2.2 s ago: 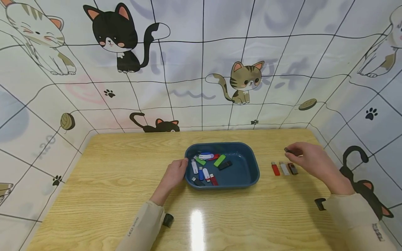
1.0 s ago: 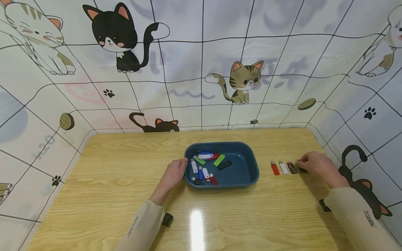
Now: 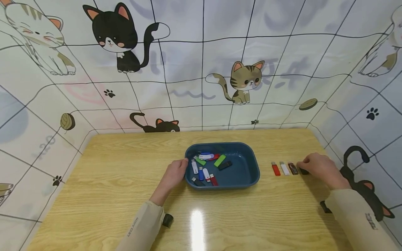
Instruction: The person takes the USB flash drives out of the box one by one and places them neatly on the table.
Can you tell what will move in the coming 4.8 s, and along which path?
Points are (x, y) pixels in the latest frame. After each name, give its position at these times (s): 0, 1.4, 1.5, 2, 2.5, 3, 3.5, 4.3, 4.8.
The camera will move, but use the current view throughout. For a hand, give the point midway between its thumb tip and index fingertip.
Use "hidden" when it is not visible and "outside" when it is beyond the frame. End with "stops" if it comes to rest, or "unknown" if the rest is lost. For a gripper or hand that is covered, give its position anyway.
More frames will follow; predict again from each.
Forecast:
right hand: (306, 166) (237, 146) (232, 148) (224, 158) (222, 164) (226, 169) stops

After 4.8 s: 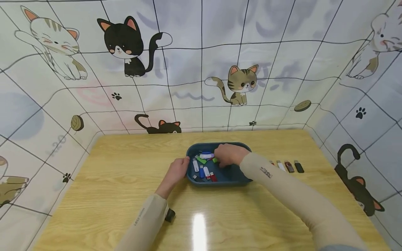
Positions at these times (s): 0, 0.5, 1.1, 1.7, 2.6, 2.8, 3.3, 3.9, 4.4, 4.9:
long black USB drive: hidden (224, 160) (239, 152) (264, 149) (296, 154) (301, 157) (307, 162) stops
right hand: (223, 165) (226, 162) (239, 154) (263, 150) (297, 152) (303, 155) (309, 163) (309, 166) (310, 167) unknown

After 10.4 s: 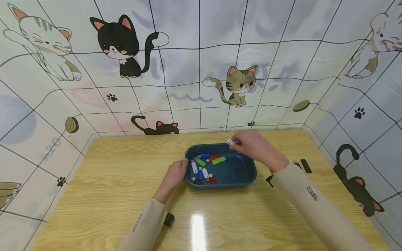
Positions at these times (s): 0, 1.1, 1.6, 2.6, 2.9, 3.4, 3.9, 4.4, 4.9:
white and purple USB drive: (232, 144) (275, 144) (293, 147) (313, 176) (314, 178) (314, 181) stops
right hand: (234, 147) (274, 145) (293, 146) (316, 175) unknown

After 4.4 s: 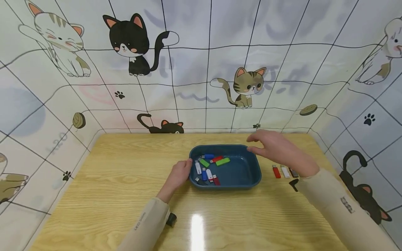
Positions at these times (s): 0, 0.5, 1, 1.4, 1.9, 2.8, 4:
green USB drive: (223, 161) (223, 161) (220, 164) (220, 164) (220, 164) (219, 165) (236, 155)
right hand: (251, 147) (220, 157) (221, 164) (223, 165) (223, 166) (222, 167) (237, 157)

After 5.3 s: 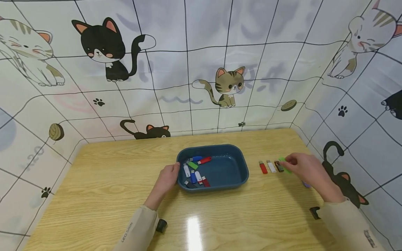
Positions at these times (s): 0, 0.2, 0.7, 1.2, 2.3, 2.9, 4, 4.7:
green USB drive: (285, 165) (289, 170) (293, 178) (296, 180) stops
blue plastic box: (212, 168) (212, 168) (212, 168) (212, 168) (212, 168) (212, 168) (204, 168) (204, 167)
left hand: (181, 170) (181, 170) (181, 170) (181, 170) (181, 170) (181, 169) (167, 158) (202, 150)
right hand: (286, 164) (291, 169) (296, 180) (298, 182) (295, 178) (258, 156) (235, 163) (237, 164)

